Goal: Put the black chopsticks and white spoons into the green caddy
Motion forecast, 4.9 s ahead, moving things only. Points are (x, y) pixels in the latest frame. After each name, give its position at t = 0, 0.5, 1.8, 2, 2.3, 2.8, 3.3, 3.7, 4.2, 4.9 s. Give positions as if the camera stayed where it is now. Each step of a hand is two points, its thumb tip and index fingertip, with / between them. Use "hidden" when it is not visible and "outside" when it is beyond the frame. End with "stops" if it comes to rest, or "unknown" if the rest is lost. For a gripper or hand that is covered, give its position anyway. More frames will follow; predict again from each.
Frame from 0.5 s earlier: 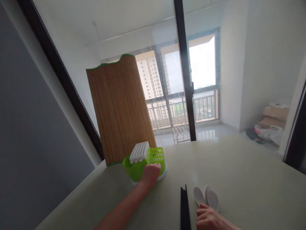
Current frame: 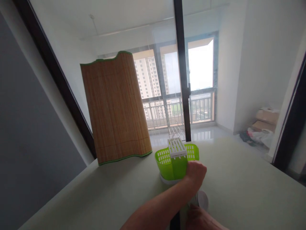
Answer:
pair of black chopsticks: hidden hidden (168, 220) (154, 220) (153, 204) (153, 192) (150, 182) (161, 142) (168, 148) (169, 149)
left hand: (198, 168)/(199, 170) (188, 184)/(188, 185) (167, 212)/(169, 209) (160, 210)/(164, 208) (156, 198)/(160, 198) (152, 187)/(154, 183) (150, 177)/(152, 175) (160, 139)/(161, 138) (168, 143)/(168, 143) (174, 198)/(173, 200)

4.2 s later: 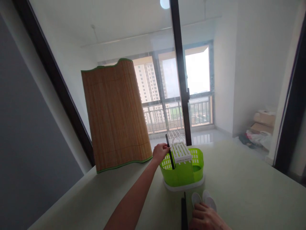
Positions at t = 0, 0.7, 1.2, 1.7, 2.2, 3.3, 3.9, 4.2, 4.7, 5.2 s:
pair of black chopsticks: (183, 218) (183, 218) (183, 228) (151, 227) (148, 221) (171, 201) (176, 203) (148, 154) (166, 153) (170, 154)
left hand: (170, 148)/(169, 148) (178, 206)/(178, 209) (181, 226)/(180, 220) (164, 211)/(168, 209) (159, 208)/(164, 208) (170, 191)/(173, 184) (174, 203)/(179, 203) (151, 155)/(152, 152) (166, 151)/(167, 151) (167, 150)/(166, 145)
right hand: (188, 229)/(192, 229) outside outside outside outside (184, 224)/(178, 210) (180, 222)/(181, 223) (184, 215)/(179, 211) (181, 211)/(184, 220) (182, 211)/(184, 220)

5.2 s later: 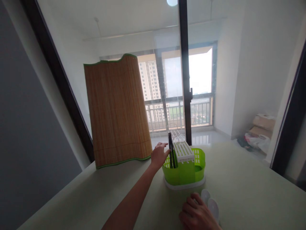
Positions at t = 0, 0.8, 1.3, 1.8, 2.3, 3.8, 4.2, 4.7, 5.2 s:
pair of black chopsticks: hidden (180, 217) (157, 217) (169, 204) (179, 204) (169, 151) stops
white spoon: (196, 203) (196, 203) (196, 203) (196, 203) (196, 203) (196, 203) (196, 203) (196, 203) (196, 217)
left hand: (169, 149)/(168, 144) (176, 224)/(178, 217) (162, 206)/(168, 208) (172, 200)/(174, 200) (180, 203)/(181, 204) (169, 153)/(169, 150) (168, 151)/(167, 149) (177, 182)/(179, 178) (186, 204)/(187, 198)
right hand: (182, 210)/(185, 220) (190, 199)/(189, 204) (187, 207)/(185, 213) outside/(174, 216) (180, 221)/(183, 229) (186, 218)/(185, 222) (187, 210)/(188, 215) (199, 191)/(198, 192) (195, 196)/(196, 201)

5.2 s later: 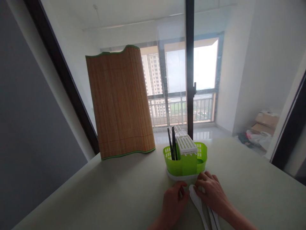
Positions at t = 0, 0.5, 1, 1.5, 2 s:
white spoon: (198, 203) (182, 183) (165, 142) (168, 147) (169, 150)
left hand: (188, 192)/(188, 188) (173, 167)/(174, 170) (162, 133)/(160, 133) (169, 144)/(167, 144) (178, 173)/(178, 169)
right hand: (196, 186)/(197, 190) (196, 178)/(194, 181) (203, 174)/(202, 179) (201, 180)/(198, 182) (200, 178)/(202, 184)

